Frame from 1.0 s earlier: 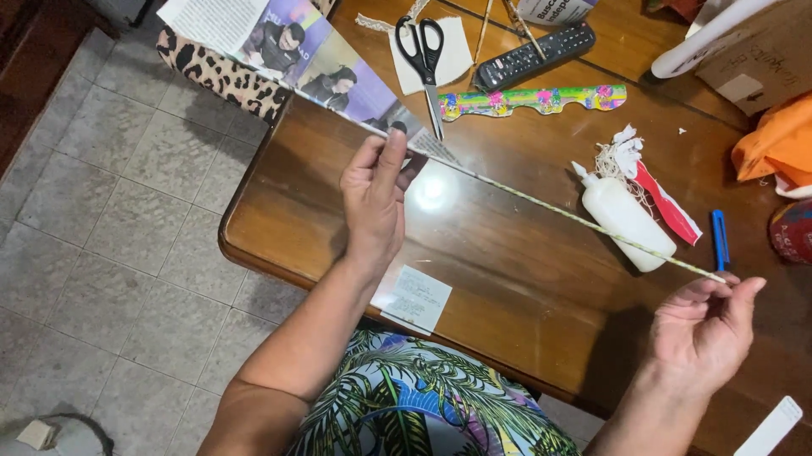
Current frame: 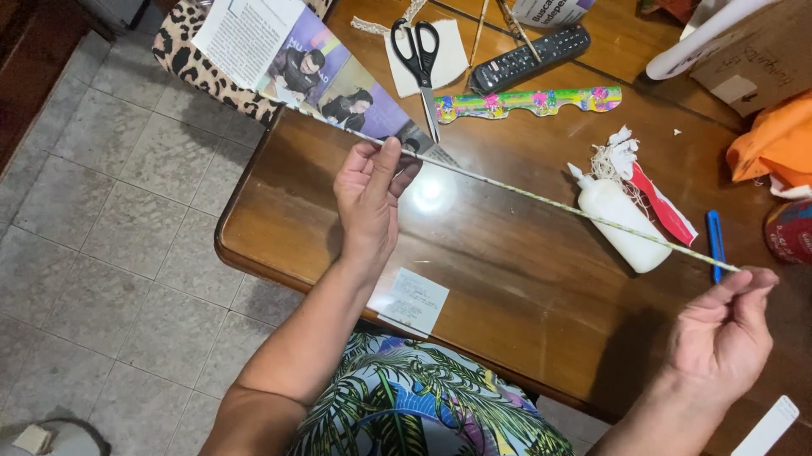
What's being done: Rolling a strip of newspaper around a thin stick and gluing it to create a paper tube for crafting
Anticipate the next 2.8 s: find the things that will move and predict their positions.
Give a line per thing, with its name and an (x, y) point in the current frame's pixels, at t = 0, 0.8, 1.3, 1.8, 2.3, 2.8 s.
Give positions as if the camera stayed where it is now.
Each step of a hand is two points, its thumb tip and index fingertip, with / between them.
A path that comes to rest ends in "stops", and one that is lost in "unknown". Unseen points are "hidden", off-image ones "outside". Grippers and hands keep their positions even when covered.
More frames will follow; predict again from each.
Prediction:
partly rolled newspaper tube: (441, 162) (450, 168) (465, 179) (474, 180) (477, 185) (481, 186)
right hand: (760, 285)/(770, 277) (770, 299)/(786, 289) (777, 304)/(791, 307) (790, 316)/(795, 315) (793, 324)/(804, 333) (806, 328)/outside

